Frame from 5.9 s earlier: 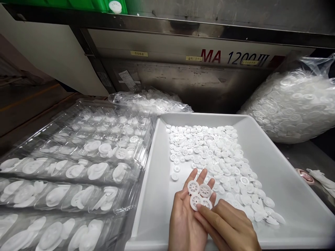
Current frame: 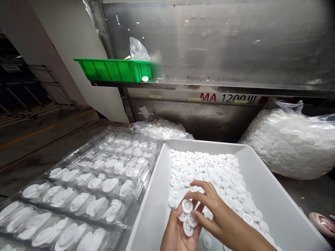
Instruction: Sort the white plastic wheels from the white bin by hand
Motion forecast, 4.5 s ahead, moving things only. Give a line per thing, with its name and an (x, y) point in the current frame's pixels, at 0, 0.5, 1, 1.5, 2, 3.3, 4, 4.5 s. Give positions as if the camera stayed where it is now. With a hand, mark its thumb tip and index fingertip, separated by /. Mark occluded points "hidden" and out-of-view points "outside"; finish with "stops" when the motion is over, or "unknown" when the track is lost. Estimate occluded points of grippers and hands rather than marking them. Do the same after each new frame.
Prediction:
handful of white plastic wheels: (188, 217) (191, 216) (191, 215) (191, 213) (190, 212) (187, 209) stops
left hand: (187, 201)/(187, 193) (189, 204)/(186, 199) (187, 204)/(186, 196) (186, 205)/(186, 196) (186, 205)/(184, 194) (184, 207)/(184, 190) (181, 208)/(181, 196) (178, 206)/(182, 195)
right hand: (198, 213)/(187, 202) (195, 221)/(189, 195) (195, 225)/(190, 189) (197, 210)/(192, 188) (200, 215)/(191, 191) (198, 217)/(191, 198) (197, 229)/(198, 238) (200, 224)/(196, 230)

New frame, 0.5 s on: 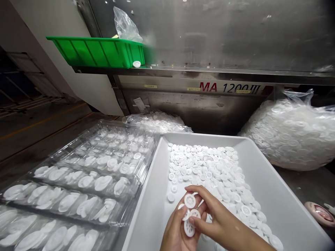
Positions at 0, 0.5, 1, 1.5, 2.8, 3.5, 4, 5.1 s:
handful of white plastic wheels: (189, 214) (189, 213) (189, 211) (189, 211) (186, 207) (186, 209) (185, 207) (182, 207)
left hand: (187, 202)/(184, 195) (185, 202)/(184, 192) (184, 203)/(184, 192) (184, 203)/(182, 190) (182, 206)/(182, 186) (179, 207)/(179, 193) (176, 204)/(180, 192) (169, 203)/(178, 190)
right hand: (194, 221)/(187, 193) (194, 224)/(189, 186) (196, 209)/(191, 185) (199, 215)/(190, 188) (197, 216)/(190, 197) (196, 230)/(198, 238) (199, 225)/(195, 230) (199, 229)/(192, 233)

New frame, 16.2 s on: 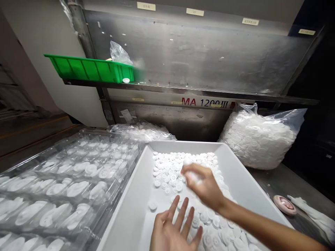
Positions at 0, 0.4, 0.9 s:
handful of white plastic wheels: (192, 174) (171, 210) (170, 219)
right hand: (182, 179)/(181, 174) (167, 235)/(166, 228) (181, 221)/(169, 206)

